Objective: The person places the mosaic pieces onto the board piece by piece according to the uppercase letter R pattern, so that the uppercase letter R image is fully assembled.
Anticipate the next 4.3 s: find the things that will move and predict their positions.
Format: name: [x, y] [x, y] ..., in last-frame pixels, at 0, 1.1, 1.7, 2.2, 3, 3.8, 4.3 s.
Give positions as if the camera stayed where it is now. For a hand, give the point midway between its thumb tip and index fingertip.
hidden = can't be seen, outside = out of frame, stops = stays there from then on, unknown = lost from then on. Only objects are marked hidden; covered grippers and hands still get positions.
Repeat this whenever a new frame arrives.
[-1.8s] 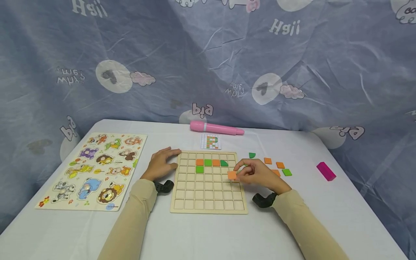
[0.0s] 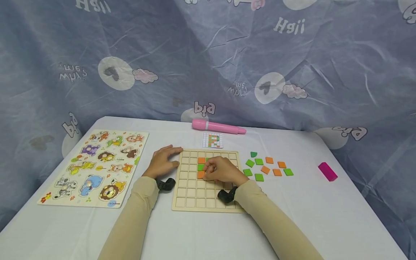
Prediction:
right hand: [209, 175] [233, 168] [260, 170] [266, 172] [269, 179] stops

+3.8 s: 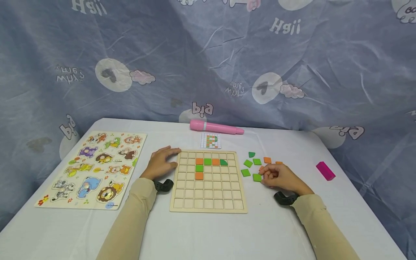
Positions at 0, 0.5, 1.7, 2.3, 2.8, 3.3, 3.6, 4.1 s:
light green square tile: [257, 178] [257, 177] [240, 176] [225, 174] [216, 174] [210, 176] stops
right hand: [266, 180] [266, 178] [249, 178] [233, 175] [225, 175] [219, 177] stops

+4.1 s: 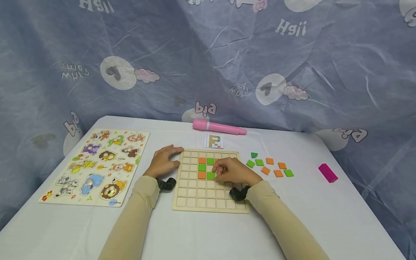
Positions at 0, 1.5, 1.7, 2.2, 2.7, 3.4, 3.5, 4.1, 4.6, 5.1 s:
orange square tile: [266, 170] [266, 170] [266, 170] [266, 170] [264, 170] [249, 170] [246, 170] [230, 170] [223, 175] [220, 175]
right hand: [220, 177] [274, 166] [275, 168] [274, 173] [273, 172] [257, 171] [254, 171] [238, 172] [230, 176] [227, 176]

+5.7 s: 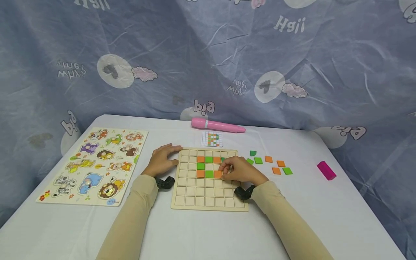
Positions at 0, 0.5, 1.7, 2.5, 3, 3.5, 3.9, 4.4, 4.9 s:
dark green quarter-circle tile: [253, 153] [253, 153] [253, 153] [250, 154] [240, 161] [229, 172] [226, 175] stops
right hand: [226, 176] [232, 166] [258, 153] [258, 155] [247, 162] [237, 173] [234, 175] [233, 176] [235, 168]

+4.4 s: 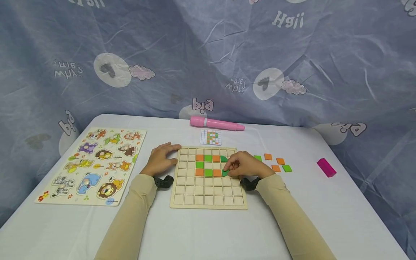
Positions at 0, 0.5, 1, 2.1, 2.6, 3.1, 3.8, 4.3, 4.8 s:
light green square tile: [246, 169] [246, 169] [246, 169] [246, 169] [236, 166] [228, 165] stops
right hand: [232, 174] [234, 166] [251, 163] [253, 171] [244, 168] [235, 166] [232, 166] [231, 167] [238, 163]

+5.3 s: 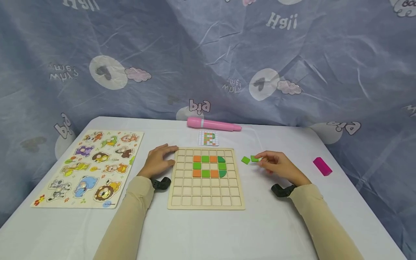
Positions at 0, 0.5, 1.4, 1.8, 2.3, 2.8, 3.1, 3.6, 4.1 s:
light green square tile: [283, 168] [283, 168] [283, 168] [284, 168] [283, 168] [270, 169] [259, 170] [238, 170] [217, 174]
right hand: [262, 162] [279, 164] [293, 166] [292, 168] [291, 169] [278, 170] [268, 171] [247, 171] [227, 175]

